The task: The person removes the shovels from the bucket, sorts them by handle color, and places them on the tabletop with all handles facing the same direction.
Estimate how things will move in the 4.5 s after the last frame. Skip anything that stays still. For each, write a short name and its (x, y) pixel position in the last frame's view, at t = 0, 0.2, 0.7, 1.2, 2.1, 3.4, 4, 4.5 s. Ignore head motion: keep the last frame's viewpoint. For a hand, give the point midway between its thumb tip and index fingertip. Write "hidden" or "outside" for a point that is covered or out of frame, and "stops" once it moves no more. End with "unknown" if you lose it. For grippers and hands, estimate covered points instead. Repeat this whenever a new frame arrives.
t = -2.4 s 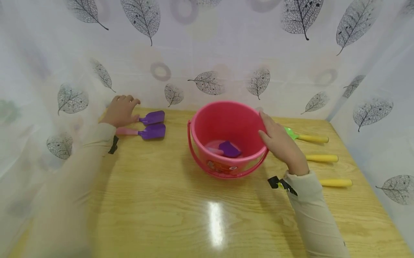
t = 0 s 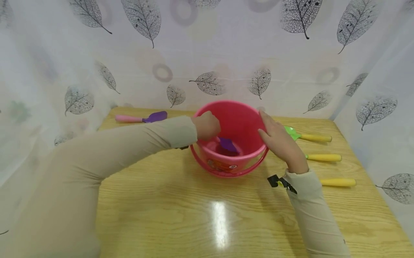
purple toy shovel with pink handle: (222, 142) (221, 138) (223, 137) (226, 131) (209, 108) (143, 134) (134, 149) (135, 156)
left hand: (214, 138) (215, 131) (221, 125) (220, 113) (186, 94) (127, 135) (119, 149) (120, 154)

